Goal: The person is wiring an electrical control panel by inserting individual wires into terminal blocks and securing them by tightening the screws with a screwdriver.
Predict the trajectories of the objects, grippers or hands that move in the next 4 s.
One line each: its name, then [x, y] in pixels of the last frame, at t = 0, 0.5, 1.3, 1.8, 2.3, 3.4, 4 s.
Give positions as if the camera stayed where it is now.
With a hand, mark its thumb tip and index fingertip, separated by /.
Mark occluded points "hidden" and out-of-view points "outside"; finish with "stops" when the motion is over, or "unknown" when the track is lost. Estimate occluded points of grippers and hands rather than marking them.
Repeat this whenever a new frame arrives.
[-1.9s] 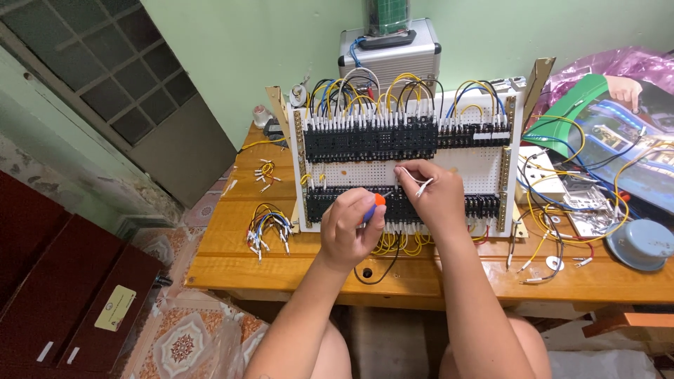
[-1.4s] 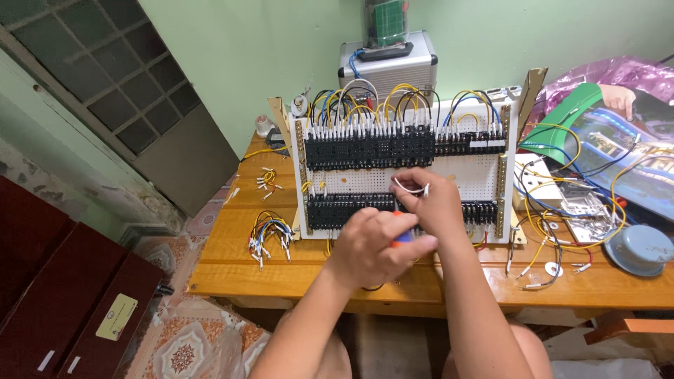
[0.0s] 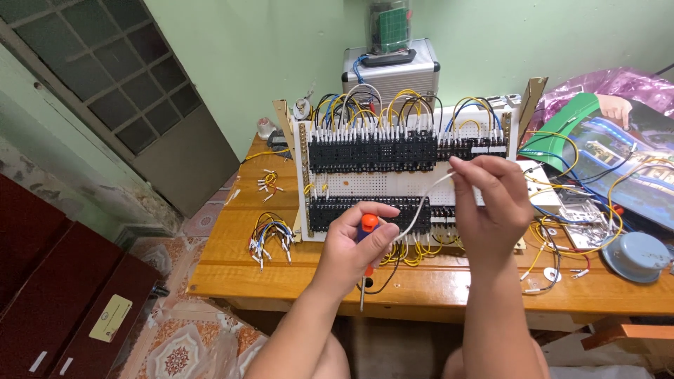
orange and blue screwdriver: [368, 251] [391, 253] [380, 242] [396, 218] [310, 196] [311, 244] [348, 262]
white wire: [423, 198] [471, 226] [434, 196] [421, 176] [366, 203] [373, 215] [409, 188]
left hand: [395, 230]/[396, 213] [417, 257]/[424, 246] [413, 245]/[416, 238] [421, 208]/[417, 215] [330, 169]/[331, 173] [329, 223]/[336, 223] [375, 250]/[375, 254]
right hand: [457, 164]/[453, 160] [490, 159]/[485, 157] [453, 164]/[451, 160] [447, 169]/[440, 171] [412, 244]/[396, 258] [413, 269]/[405, 277] [451, 205]/[440, 205]

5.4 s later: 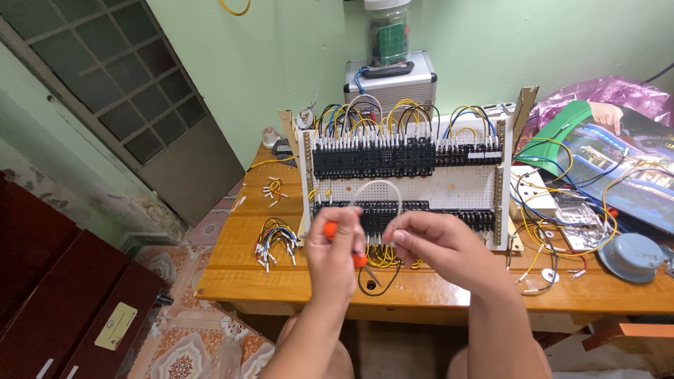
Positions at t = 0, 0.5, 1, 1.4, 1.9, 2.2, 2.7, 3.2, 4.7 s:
orange and blue screwdriver: [347, 247] [367, 259] [365, 257] [248, 269] [241, 260] [225, 216] [255, 176] [273, 179] [303, 184]
white wire: [379, 182] [394, 180] [403, 176] [288, 196] [259, 238] hidden hidden hidden hidden
left hand: [350, 212]/[358, 216] [379, 227]/[385, 221] [376, 222]/[384, 221] [261, 233]/[265, 232] [258, 250]/[241, 249] [240, 210]/[219, 186] [254, 172]/[211, 163] [277, 172]/[257, 161] [310, 182]/[303, 172]
right hand: [396, 238]/[384, 245] [416, 227]/[400, 234] [425, 219]/[413, 234] [412, 217]/[404, 194] [425, 202]/[423, 192] [404, 199]/[402, 188] [375, 215]/[375, 207] [353, 196]/[355, 191] [323, 196]/[333, 198]

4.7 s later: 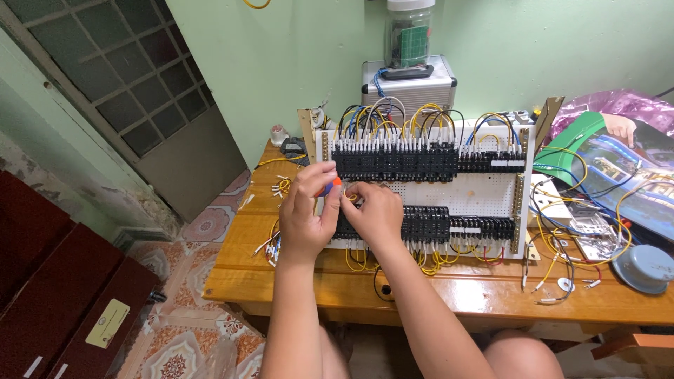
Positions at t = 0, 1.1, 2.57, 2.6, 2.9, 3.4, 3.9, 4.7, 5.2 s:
orange and blue screwdriver: [332, 186] hidden [315, 230] [316, 230] [333, 235] [335, 234] hidden hidden hidden
short yellow wire: [352, 197] hidden [337, 195] [337, 195] [337, 196] [343, 188] [391, 197] [457, 220] [450, 225]
left hand: [338, 184]/[333, 174] [339, 192]/[350, 181] [320, 229]/[312, 227] [322, 230]/[314, 228] [348, 248]/[347, 241] [344, 229]/[341, 214] [332, 210]/[346, 189] [449, 242]/[446, 249] [438, 229]/[442, 242]
right hand: [340, 198]/[349, 200] [344, 192]/[349, 199] [351, 199]/[344, 191] [351, 199]/[344, 191] [351, 198]/[344, 192] [353, 190]/[346, 183] [398, 213]/[389, 201] [467, 212]/[474, 209] [451, 229]/[458, 219]

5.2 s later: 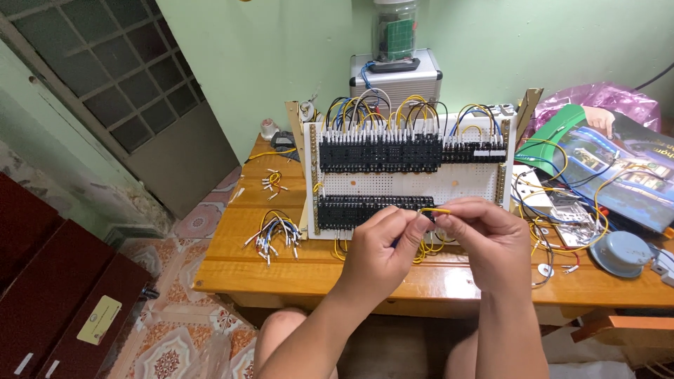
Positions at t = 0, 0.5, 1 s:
left hand: [422, 215]/[427, 228] [420, 217]/[427, 227] [433, 232]/[430, 241]
right hand: [437, 217]/[443, 207] [431, 220]/[439, 212] [448, 208]/[443, 209]

